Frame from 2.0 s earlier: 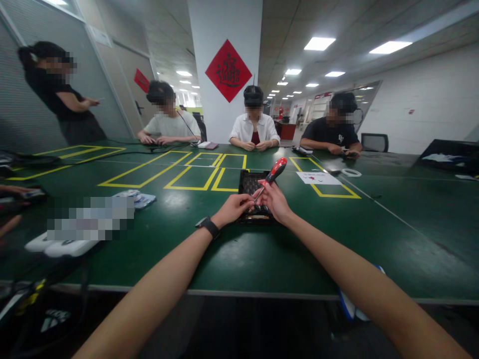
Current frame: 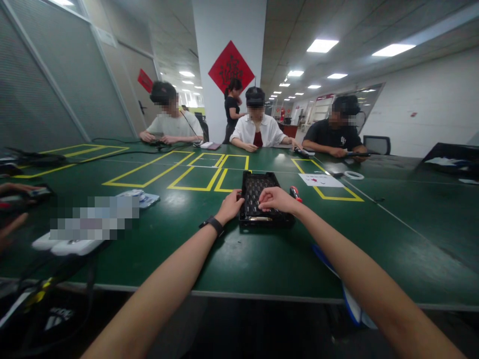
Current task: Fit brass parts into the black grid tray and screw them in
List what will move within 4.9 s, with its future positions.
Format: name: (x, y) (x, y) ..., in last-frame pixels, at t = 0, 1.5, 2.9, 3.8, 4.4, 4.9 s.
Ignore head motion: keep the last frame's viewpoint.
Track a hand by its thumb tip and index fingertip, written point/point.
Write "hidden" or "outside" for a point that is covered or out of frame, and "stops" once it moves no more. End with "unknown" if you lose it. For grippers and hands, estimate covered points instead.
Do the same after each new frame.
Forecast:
red and black screwdriver: (297, 197) (297, 197) (297, 197) (297, 197) (302, 174) (291, 177)
left hand: (243, 200)/(243, 192) (243, 199)/(243, 191) (243, 199)/(243, 191) (243, 199)/(242, 191) (240, 200)/(243, 192) (272, 204)/(266, 202)
right hand: (259, 208)/(261, 204) (265, 210)/(263, 211) (268, 217)/(263, 214) (276, 193)/(275, 192) (296, 173)/(289, 178) (282, 175)/(275, 179)

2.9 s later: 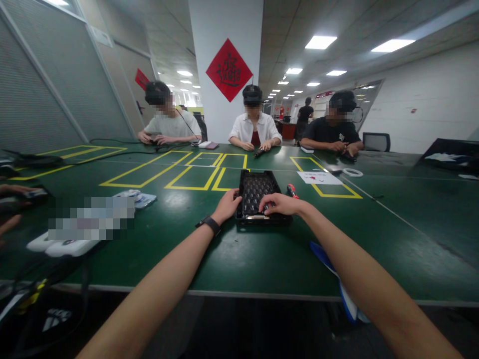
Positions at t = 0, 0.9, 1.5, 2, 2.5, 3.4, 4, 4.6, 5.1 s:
red and black screwdriver: (294, 194) (294, 194) (298, 171) (283, 172) (282, 178) stops
left hand: (240, 197)/(241, 190) (240, 197)/(239, 189) (238, 198)/(240, 190) (269, 202)/(263, 200) (270, 205)/(266, 204) stops
right hand: (266, 215)/(260, 212) (274, 191)/(272, 190) (294, 170)/(286, 176) (278, 172)/(272, 177) (279, 180)/(274, 177) (277, 181)/(271, 176) stops

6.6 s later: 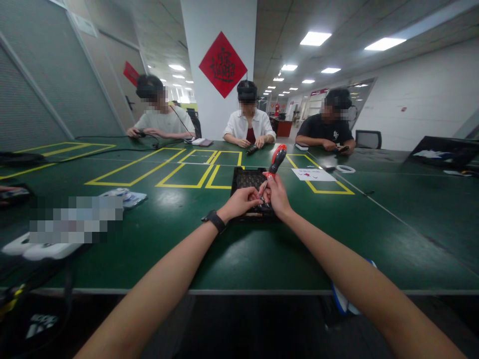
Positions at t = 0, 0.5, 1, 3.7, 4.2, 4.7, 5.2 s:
red and black screwdriver: (271, 173) (272, 174) (270, 173) (259, 165) (259, 166) (258, 165) (264, 171)
left hand: (263, 202)/(260, 201) (263, 203)/(260, 201) (263, 203)/(260, 201) (257, 194)/(259, 196) (257, 193)/(258, 195) (259, 194)/(262, 196) (262, 201)/(263, 203)

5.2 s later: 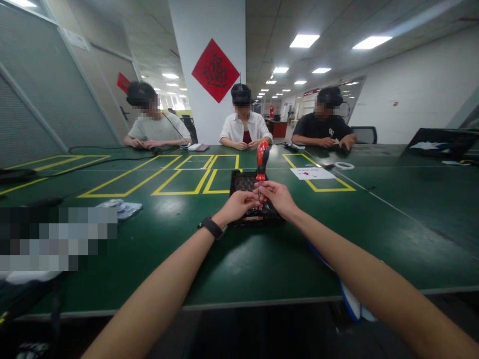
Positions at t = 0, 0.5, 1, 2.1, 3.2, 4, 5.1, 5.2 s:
red and black screwdriver: (261, 174) (268, 174) (267, 174) (267, 175) (269, 175) (269, 187) (279, 188) (278, 188)
left hand: (262, 205)/(263, 207) (263, 205)/(261, 205) (262, 208)/(259, 206) (262, 205)/(260, 206) (260, 206)/(260, 208) (245, 185)/(241, 176) (247, 205)/(246, 195) (249, 202)/(247, 197)
right hand: (261, 188)/(257, 187) (265, 185)/(260, 185) (263, 187)/(259, 186) (262, 187)/(259, 187) (265, 185)/(261, 183) (267, 185)/(266, 187) (286, 180)/(288, 190) (286, 180)/(288, 190)

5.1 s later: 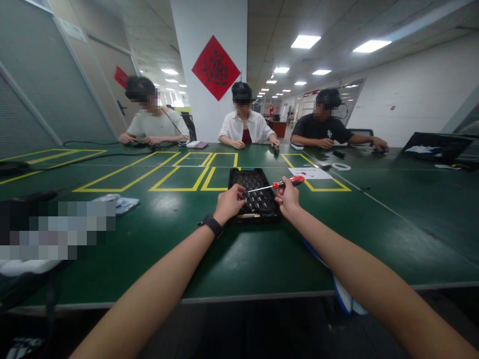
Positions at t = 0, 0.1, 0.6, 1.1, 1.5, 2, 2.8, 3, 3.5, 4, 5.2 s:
red and black screwdriver: (276, 185) (276, 186) (277, 185) (270, 186) (262, 187) (258, 193) (288, 176) (283, 177) (280, 176) (282, 176) (289, 177)
left hand: (245, 202)/(244, 193) (246, 199)/(245, 194) (244, 196)/(247, 196) (242, 197)/(246, 197) (242, 197)/(246, 196) (240, 192)/(245, 198) (250, 186)/(252, 202) (254, 188)/(256, 207) (260, 193)/(259, 211) (258, 193)/(258, 212) (258, 208)/(259, 204)

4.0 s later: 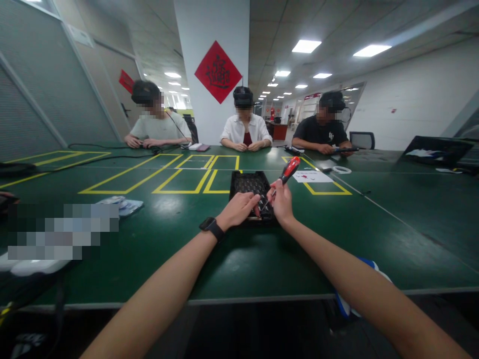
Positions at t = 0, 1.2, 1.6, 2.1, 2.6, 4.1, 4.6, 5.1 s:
left hand: (259, 196)/(259, 215) (260, 211)/(260, 207) (259, 211)/(261, 207) (259, 213)/(261, 201) (258, 195)/(258, 211) stops
right hand: (281, 181)/(273, 187) (292, 180)/(280, 185) (288, 181)/(278, 185) (284, 180)/(275, 185) (280, 181)/(273, 186) stops

